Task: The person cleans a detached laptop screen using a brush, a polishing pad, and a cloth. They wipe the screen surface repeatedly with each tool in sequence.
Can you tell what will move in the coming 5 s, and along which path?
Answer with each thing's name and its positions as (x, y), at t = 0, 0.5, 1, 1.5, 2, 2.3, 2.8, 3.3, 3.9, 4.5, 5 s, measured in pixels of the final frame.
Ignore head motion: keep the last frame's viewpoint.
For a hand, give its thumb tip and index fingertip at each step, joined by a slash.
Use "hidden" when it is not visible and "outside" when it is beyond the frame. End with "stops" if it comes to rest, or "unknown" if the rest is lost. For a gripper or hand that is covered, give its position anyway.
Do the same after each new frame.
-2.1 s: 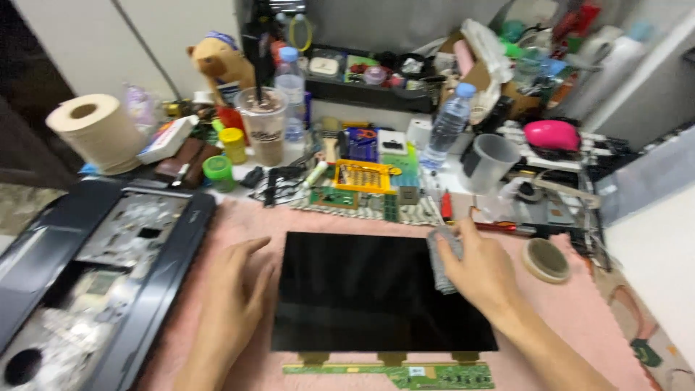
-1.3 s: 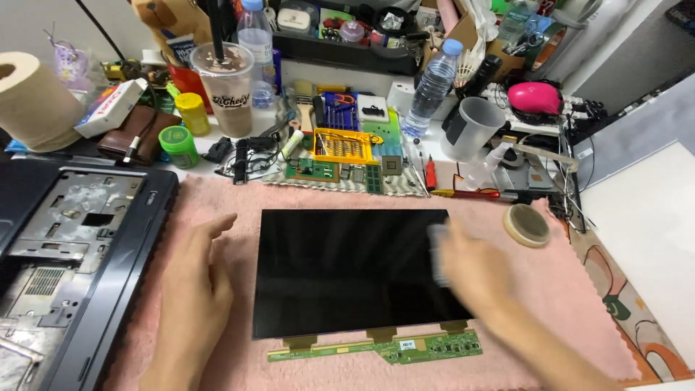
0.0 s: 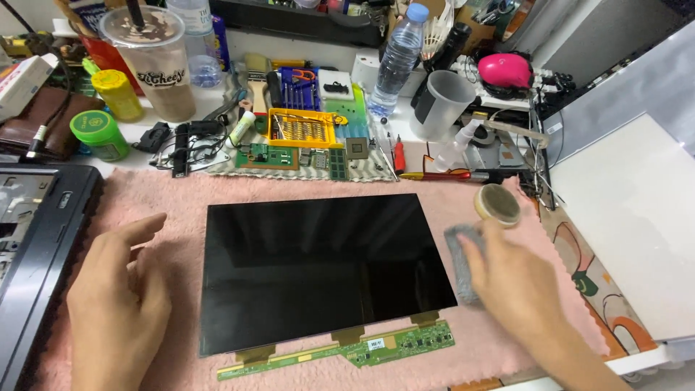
gray cloth: (464, 264) (473, 227) (365, 230) (253, 301) (254, 307) (251, 272) (280, 352) (247, 228) (266, 280) (320, 334) (330, 326)
left hand: (140, 266)/(160, 221) (163, 256)/(173, 225) (184, 194)/(199, 172) (176, 179)/(185, 177) (181, 180)/(187, 184) (184, 181)/(191, 190) (187, 182)/(194, 187) (191, 184)/(195, 194) (181, 177)/(186, 188) (187, 178)/(193, 187) (197, 185)/(207, 189)
right hand: (461, 241)/(473, 237) (466, 215)/(479, 212) (345, 228)/(328, 201) (254, 297)/(213, 284) (240, 308)/(202, 301) (258, 259)/(211, 263) (285, 341)/(252, 354) (247, 234)/(217, 226) (277, 270)/(233, 275) (339, 344)/(301, 328) unknown

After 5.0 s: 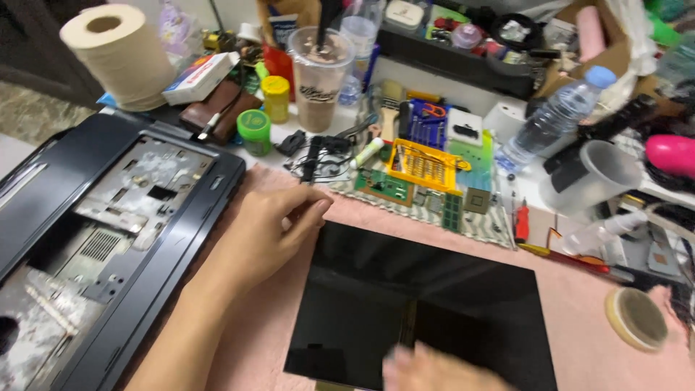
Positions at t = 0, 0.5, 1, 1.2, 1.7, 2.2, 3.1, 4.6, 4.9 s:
gray cloth: (391, 377) (431, 379) outside (522, 305) (676, 346) outside outside stops
brush with red and gold handle: (573, 261) (573, 261) (573, 261) (573, 261) (573, 261) (573, 261) (573, 261) outside outside
left hand: (326, 207)/(331, 211) (351, 233)/(355, 231) (392, 275)/(396, 269) (386, 272)/(391, 267) (368, 257)/(376, 249) (357, 247)/(364, 245) (351, 242)/(364, 226) outside outside

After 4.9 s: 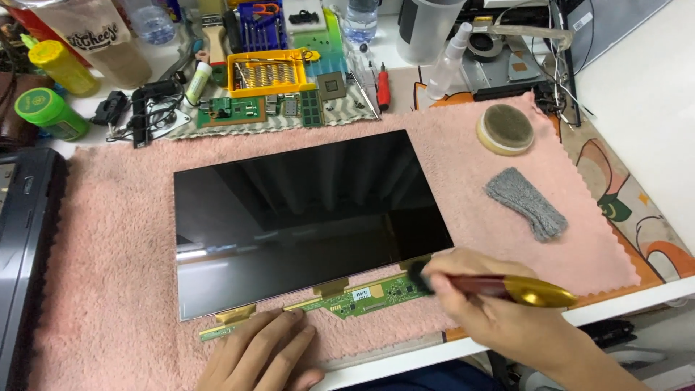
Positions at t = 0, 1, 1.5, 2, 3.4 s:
brush with red and gold handle: (491, 286) (460, 273) (471, 292) (527, 261) (515, 301)
right hand: (440, 278)/(431, 281) (410, 284)/(411, 295) (423, 288)/(418, 295) (464, 268)/(455, 268) (453, 288)/(444, 287)

